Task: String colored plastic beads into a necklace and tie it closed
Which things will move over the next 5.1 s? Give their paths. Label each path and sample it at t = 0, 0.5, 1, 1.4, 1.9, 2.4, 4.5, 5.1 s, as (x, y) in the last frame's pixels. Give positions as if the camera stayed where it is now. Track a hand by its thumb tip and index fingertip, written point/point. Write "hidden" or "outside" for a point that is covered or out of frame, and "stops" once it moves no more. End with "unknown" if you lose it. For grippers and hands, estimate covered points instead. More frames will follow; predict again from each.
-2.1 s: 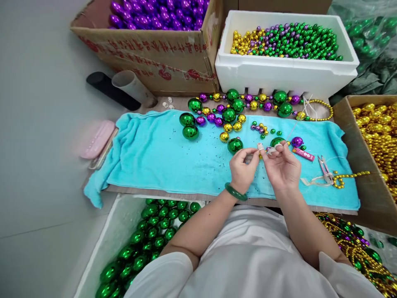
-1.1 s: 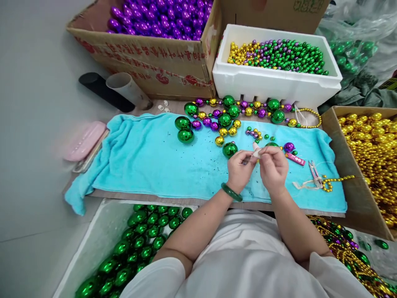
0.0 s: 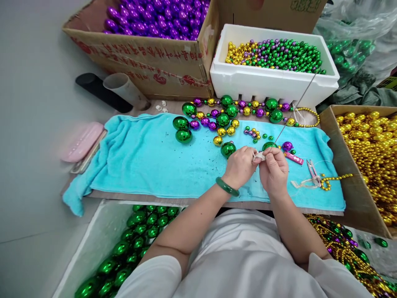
long beading needle: (295, 109) (298, 114) (301, 118) (304, 121) (307, 106) (310, 120) hidden (326, 149)
partly strung bead necklace: (263, 148) (263, 148) (263, 148) (263, 148) (263, 148) (263, 148) (252, 158) (250, 150)
left hand: (257, 156)/(257, 156) (257, 155)/(258, 153) (258, 154)/(260, 154) (262, 153)/(264, 153) (262, 155)/(260, 155) (263, 156)/(265, 158) (242, 146)/(244, 144) (215, 160)/(224, 148)
right hand: (270, 154)/(266, 154) (286, 138)/(288, 140) (281, 140)/(283, 142) (287, 143)/(285, 143) (274, 150)/(271, 149) (292, 142)/(291, 142) unknown

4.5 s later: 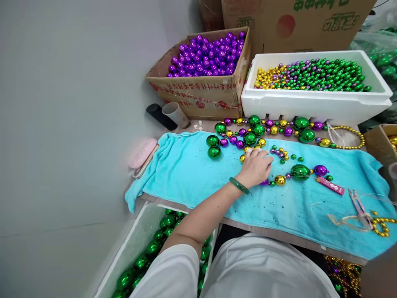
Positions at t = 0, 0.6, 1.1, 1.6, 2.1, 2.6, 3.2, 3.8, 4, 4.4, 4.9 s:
long beading needle: hidden (382, 187) (311, 148) (333, 158) (274, 186) (275, 183) (275, 186) (274, 188) (266, 184) (263, 165) (295, 167)
partly strung bead necklace: (280, 180) (279, 171) stops
medium gold bead: (246, 159) (246, 159) (243, 156) (243, 152) (248, 158) (248, 160) (255, 169) (255, 173) (248, 167) (278, 182) (304, 184)
left hand: (269, 166)/(272, 163) (242, 177)/(251, 166) (242, 154)/(240, 150) (243, 154)/(244, 146) (242, 158)/(246, 150) (246, 161)/(245, 151) (256, 170)/(252, 154) (257, 176)/(251, 158) (248, 169)/(247, 157) (253, 165)/(254, 158) (253, 153)/(255, 153)

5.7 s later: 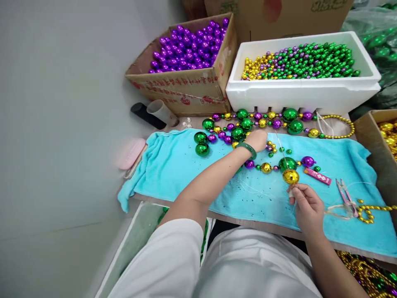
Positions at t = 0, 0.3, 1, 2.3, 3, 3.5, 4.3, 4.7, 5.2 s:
long beading needle: (284, 157) (275, 159) (265, 163) (253, 167) (252, 169) (253, 169) (259, 170) (260, 172) (261, 167)
medium gold bead: (290, 176) (285, 175) (276, 178) (268, 179) (266, 180) (267, 181) (273, 181) (273, 185) (278, 182)
small green bead: hidden (260, 132) (247, 140) (261, 171) (258, 173) (260, 174) (265, 175) (269, 180) (273, 177)
medium purple bead: (228, 140) (228, 140) hidden (226, 144) (229, 151) (235, 157) (244, 161) (254, 169) (266, 170)
left hand: (263, 140)/(266, 139) (258, 129)/(266, 129) (245, 139)/(250, 135) (229, 147)/(227, 138) (229, 157)/(231, 143) (235, 163)/(238, 150) (246, 169)/(248, 152) (256, 184)/(259, 160) (256, 169)/(269, 153)
right hand: (294, 189)/(291, 188) (290, 187)/(287, 189) (282, 190)/(280, 191) (277, 188)/(275, 191) (276, 190)/(274, 193) (276, 190)/(274, 191) (279, 188)/(277, 190) (277, 189)/(275, 191) (283, 186)/(279, 189)

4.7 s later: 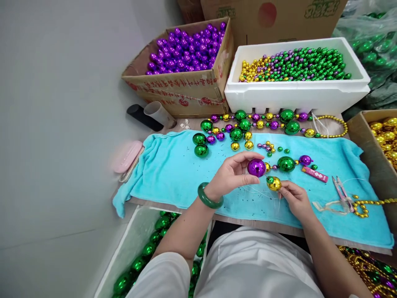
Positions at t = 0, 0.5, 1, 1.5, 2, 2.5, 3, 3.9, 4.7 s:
long beading needle: (261, 171) (262, 167) (268, 163) (274, 154) (266, 160) (261, 163) (263, 158) (243, 146) (244, 171)
medium gold bead: (274, 184) (278, 181) (284, 179) (287, 171) (278, 175) (273, 179) (265, 186) (253, 191) (262, 185)
small green bead: (270, 180) (274, 177) (278, 174) (281, 163) (272, 167) (266, 170) hidden hidden hidden
medium purple bead: (257, 168) (267, 169) (271, 166) (273, 152) (262, 157) (258, 161) (257, 175) (261, 177) (269, 198)
small gold bead: hidden hidden hidden (258, 134) (248, 137) (252, 153) (256, 161) (265, 175) hidden
large green bead: (201, 151) (201, 151) (201, 151) (201, 151) (201, 151) (201, 151) (201, 151) hidden (212, 153)
left hand: (260, 182)/(262, 159) (257, 168)/(270, 153) (268, 143)/(271, 143) (257, 134)/(262, 132) (247, 141)/(249, 134) (253, 154)/(252, 152) (258, 152)/(265, 157) (207, 119)/(219, 123) (208, 150)/(209, 145)
right hand: (278, 188)/(276, 190) (283, 185)/(280, 188) (289, 186)/(286, 187) (293, 181)/(290, 183) (286, 184)/(284, 187) (278, 185)/(277, 184) (279, 181)/(275, 179) (264, 166)/(265, 166) (266, 189)/(265, 192)

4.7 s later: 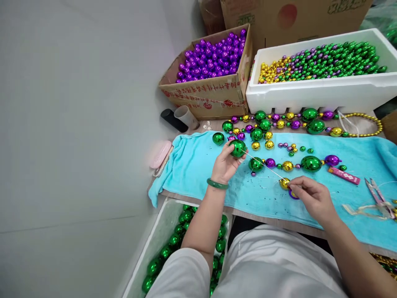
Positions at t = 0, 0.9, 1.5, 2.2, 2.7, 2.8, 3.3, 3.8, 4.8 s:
long beading needle: (267, 167) (270, 170) (270, 170) (276, 166) (279, 160) (286, 161) (301, 155) (294, 159) (291, 159)
large green bead: (238, 149) (245, 149) (244, 149) (264, 152) (277, 157) (291, 168) (307, 171) (302, 172) (300, 173)
left hand: (234, 147)/(234, 142) (238, 141)/(242, 143) (240, 143)/(238, 143) (272, 154)/(248, 142) (291, 163)/(264, 144) (297, 168)/(275, 143) (282, 144)/(282, 145) (272, 129)/(279, 129) (276, 134)/(279, 131)
right hand: (291, 186)/(289, 189) (293, 190)/(290, 193) (294, 190)/(292, 192) (295, 184)/(292, 186) (295, 184)/(293, 186) (297, 183)/(296, 185) (313, 183)/(312, 186) (312, 184)/(311, 187) (309, 184)/(309, 189)

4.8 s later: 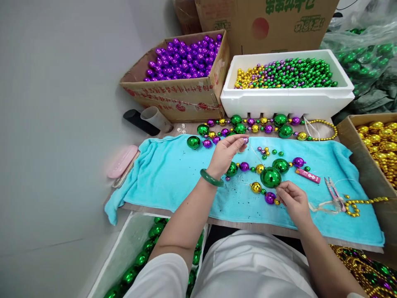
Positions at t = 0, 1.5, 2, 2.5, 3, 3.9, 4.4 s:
long beading needle: (262, 164) (274, 162) (261, 165) (261, 165) (266, 163) (300, 161) (334, 162)
large green bead: (270, 177) (282, 176) (269, 179) (270, 179) (272, 177) (266, 199) (272, 187)
small purple bead: (246, 141) (274, 163) (261, 168) (262, 167) (266, 165) (272, 175) (277, 182)
medium gold bead: hidden (252, 134) (245, 141) (242, 141) (262, 157) (281, 167) (292, 173)
left hand: (245, 140)/(248, 137) (252, 135)/(254, 130) (242, 136)/(244, 136) (240, 137)/(241, 138) (261, 150)/(259, 150) (307, 158)/(316, 161) (285, 199)/(287, 169)
right hand: (277, 188)/(278, 193) (289, 185)/(288, 189) (277, 189)/(277, 194) (278, 188)/(277, 193) (276, 186)/(278, 181) (282, 181)/(282, 181) (318, 164)/(316, 169)

